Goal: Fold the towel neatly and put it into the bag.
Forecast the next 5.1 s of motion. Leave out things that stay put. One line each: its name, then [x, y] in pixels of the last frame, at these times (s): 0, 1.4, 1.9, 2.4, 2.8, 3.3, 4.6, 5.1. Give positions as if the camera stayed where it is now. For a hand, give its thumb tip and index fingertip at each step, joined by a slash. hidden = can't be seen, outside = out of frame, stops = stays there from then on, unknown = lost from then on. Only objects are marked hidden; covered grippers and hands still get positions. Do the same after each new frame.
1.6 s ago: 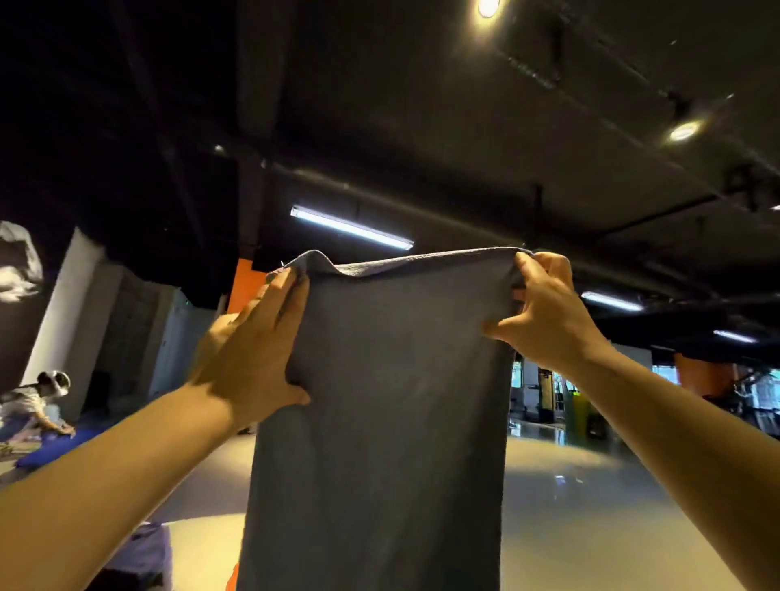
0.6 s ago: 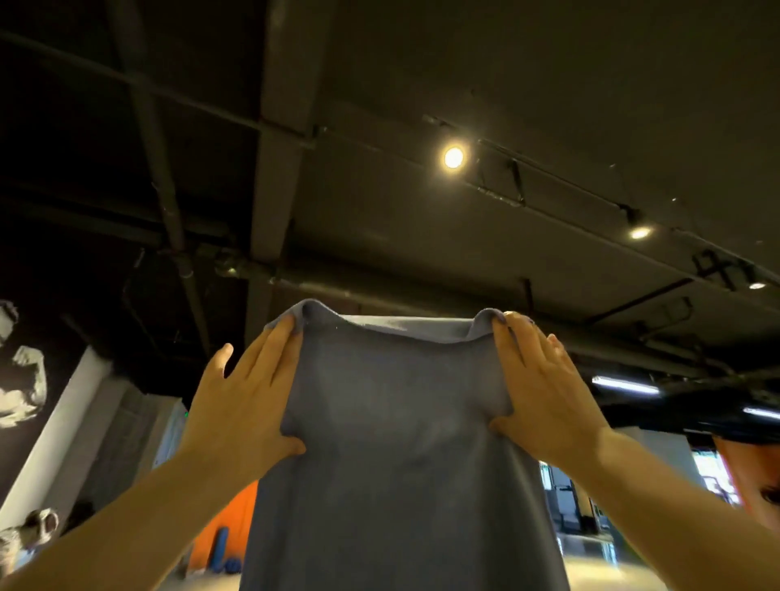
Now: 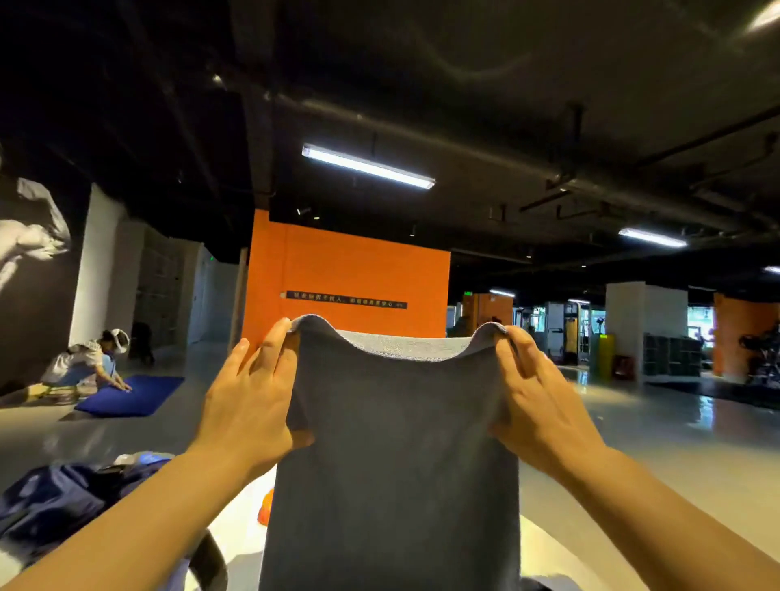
blue-grey Yoga Fitness towel: [396, 469] outside outside outside outside outside outside outside
left hand: [310, 453]/[286, 354] outside unknown
right hand: [481, 418]/[493, 331] outside unknown

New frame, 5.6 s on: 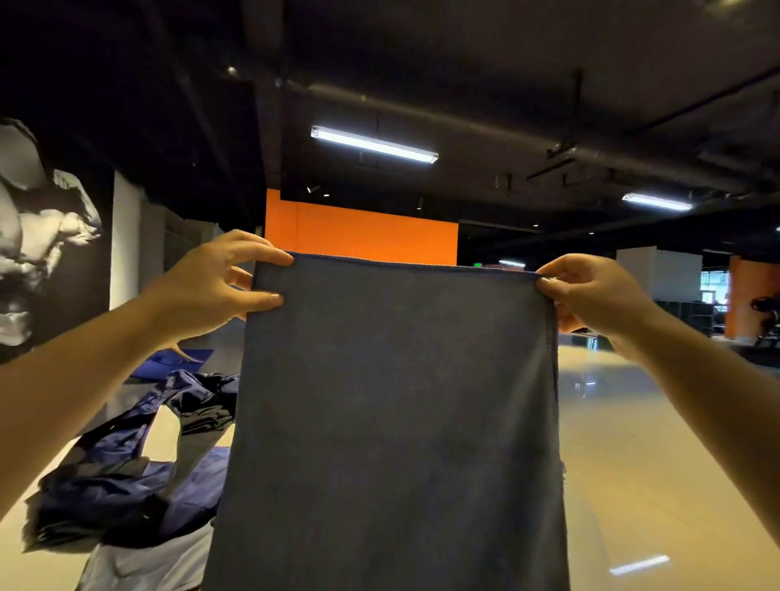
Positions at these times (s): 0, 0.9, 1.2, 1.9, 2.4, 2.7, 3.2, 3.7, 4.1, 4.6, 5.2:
blue-grey Yoga Fitness towel: [396, 426] [351, 564] [350, 567] [357, 546] [372, 546] outside outside outside outside outside outside
left hand: [284, 297]/[294, 260] outside/[256, 580] outside/[262, 586] [256, 577]/[272, 556] [281, 470]/[278, 451] [284, 544]/[268, 546] outside/[272, 550] [337, 562]/[335, 481] [384, 563]/[387, 526] outside/[364, 552] outside/[377, 551]
right hand: [536, 277]/[530, 279] [469, 559]/[466, 563] [463, 572]/[460, 569] [482, 541]/[470, 536] [492, 448]/[481, 449] [456, 539]/[457, 535] outside/[338, 569] [385, 525]/[369, 530] [396, 584]/[402, 540] [415, 588]/[422, 541] outside/[420, 548]

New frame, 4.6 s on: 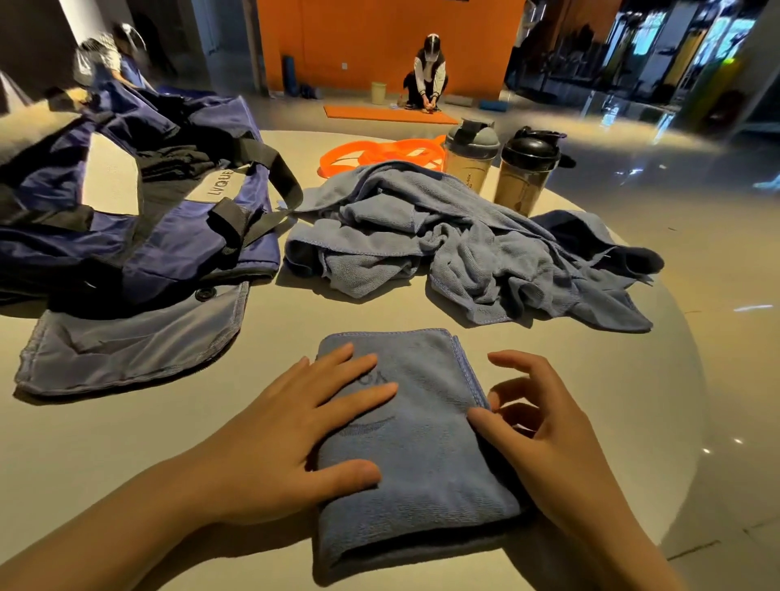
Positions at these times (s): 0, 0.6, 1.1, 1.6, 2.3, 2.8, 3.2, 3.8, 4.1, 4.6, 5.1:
blue-grey Yoga Fitness towel: [417, 445] [417, 445] [433, 444] [432, 443] [487, 437] [562, 405] [484, 456] [466, 440] [487, 404] stops
navy duffel bag: [140, 210] [140, 210] [140, 210] [140, 210] [140, 210] [140, 210] [140, 210] [140, 210] [140, 210] [140, 210] [99, 318]
left hand: [380, 477]/[399, 370] [397, 469]/[418, 370] [398, 477]/[419, 376] [414, 514]/[446, 412] [463, 546]/[482, 442] [500, 289]/[509, 276] [432, 339]/[417, 323] [383, 435]/[397, 345] [168, 306]/[164, 260] [106, 339]/[102, 266] outside/[17, 469]
right hand: [463, 407]/[482, 358] [457, 416]/[478, 367] [482, 414]/[497, 368] [467, 413]/[457, 358] [531, 500]/[504, 428] [649, 348]/[607, 329] [559, 333]/[539, 345] [474, 400]/[465, 353] [236, 327]/[248, 281] [138, 338]/[181, 299] outside/[175, 508]

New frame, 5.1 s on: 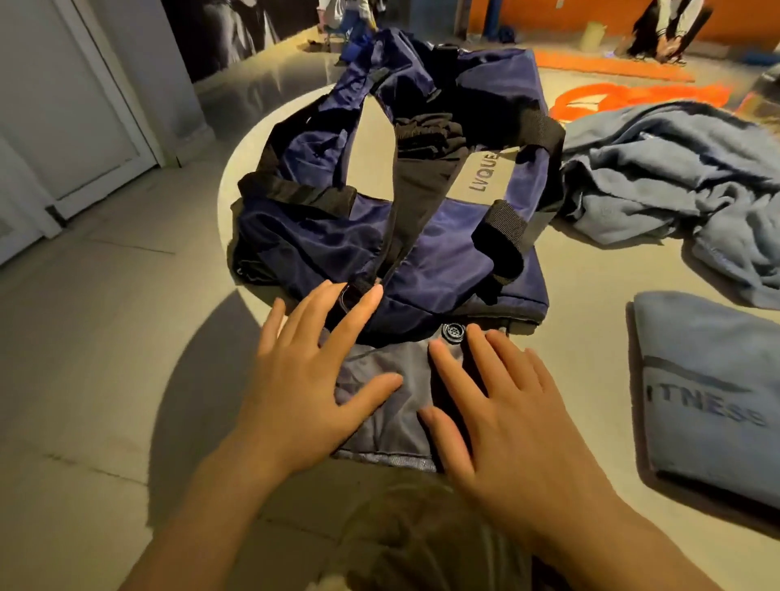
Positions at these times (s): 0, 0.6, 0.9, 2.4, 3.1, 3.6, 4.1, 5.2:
blue-grey Yoga Fitness towel: [719, 396] [719, 396] [681, 393] [749, 482] [695, 363] [473, 215] [519, 270] hidden
navy duffel bag: [402, 201] [402, 221] [402, 221] [402, 221] [402, 221] [402, 221] [433, 239] [439, 200]
left hand: [397, 368]/[381, 283] [448, 403]/[442, 329] [676, 439]/[663, 365] outside unknown
right hand: [432, 404]/[444, 356] [552, 433]/[526, 371] [748, 385]/[736, 372] outside outside [464, 168]/[461, 109] [511, 236]/[512, 168] [426, 109]/[441, 81]

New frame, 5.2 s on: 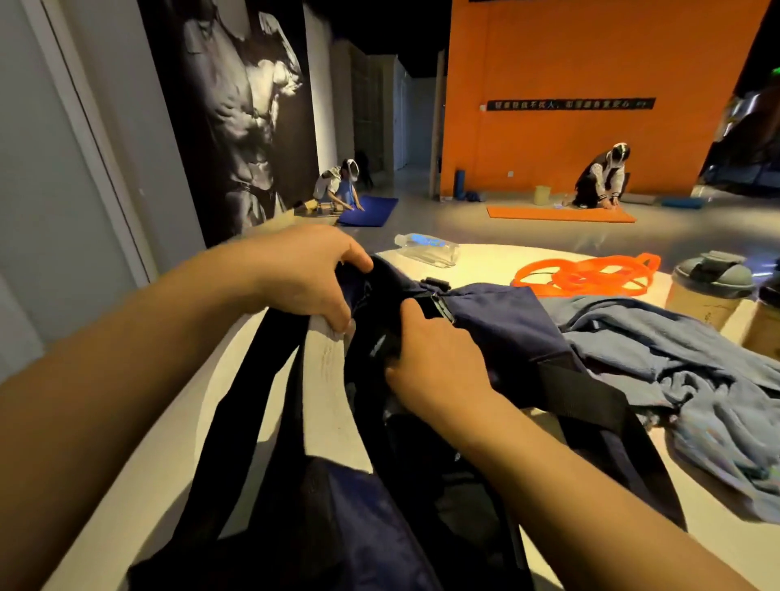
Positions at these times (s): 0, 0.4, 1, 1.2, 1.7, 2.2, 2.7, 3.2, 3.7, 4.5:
blue-grey Yoga Fitness towel: hidden hidden [363, 400] [350, 391] [326, 391] [330, 393] [348, 400] [372, 312] stops
navy duffel bag: [408, 439] [411, 435] [408, 451] [400, 445] [400, 435] [393, 434] [395, 444] [407, 459] [404, 458] [356, 412]
left hand: [352, 324]/[379, 258] [357, 321]/[379, 254] [306, 358]/[348, 288] [303, 329]/[347, 272] [319, 331]/[358, 277] [309, 334]/[343, 280] [321, 350]/[347, 279] [369, 400]/[384, 316] [362, 393]/[369, 335] [387, 431]/[361, 361]
right hand: [391, 350]/[403, 324] [371, 328]/[385, 319] [333, 431]/[346, 393] [345, 385]/[339, 373] [316, 352]/[315, 343] [308, 444]/[310, 376] [305, 446]/[310, 392] [420, 444]/[414, 426] [442, 431]/[458, 360] [406, 379]/[420, 333]

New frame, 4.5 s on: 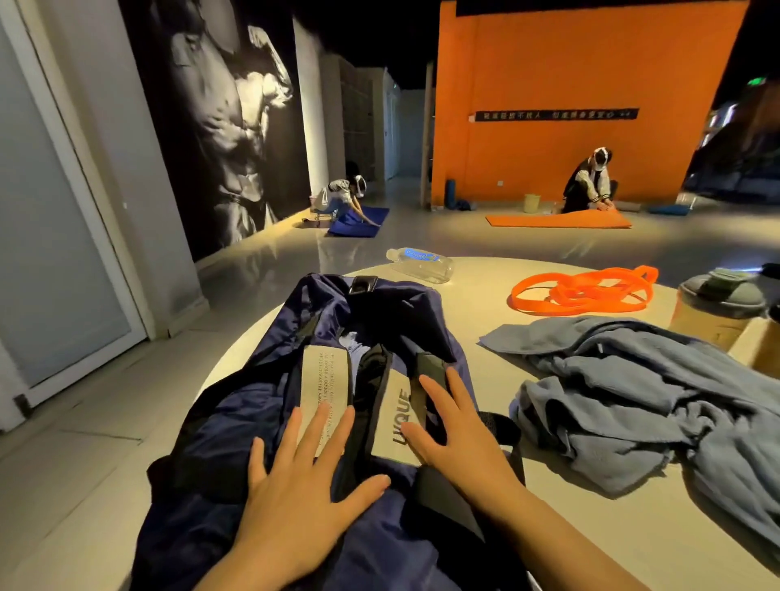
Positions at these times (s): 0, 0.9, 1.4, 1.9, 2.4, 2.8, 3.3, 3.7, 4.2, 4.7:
navy duffel bag: [347, 445] [305, 415] [374, 377] stops
blue-grey towel: [676, 390] [676, 390] [676, 390] [712, 428] [701, 424] [773, 430] [762, 484] [754, 475] [698, 435] outside
left hand: [380, 495]/[351, 402] [492, 516]/[462, 488] [681, 518]/[648, 470] [689, 494]/[658, 465] [669, 483]/[651, 462] [680, 466]/[660, 433] [717, 547]/[688, 527] [696, 469]/[697, 465] [696, 397]/[692, 373] [627, 283]/[634, 277]
right hand: [401, 418]/[415, 364] [561, 517]/[533, 542] [752, 503]/[745, 481] [758, 413]/[746, 400] [768, 411]/[750, 410] outside outside outside outside outside

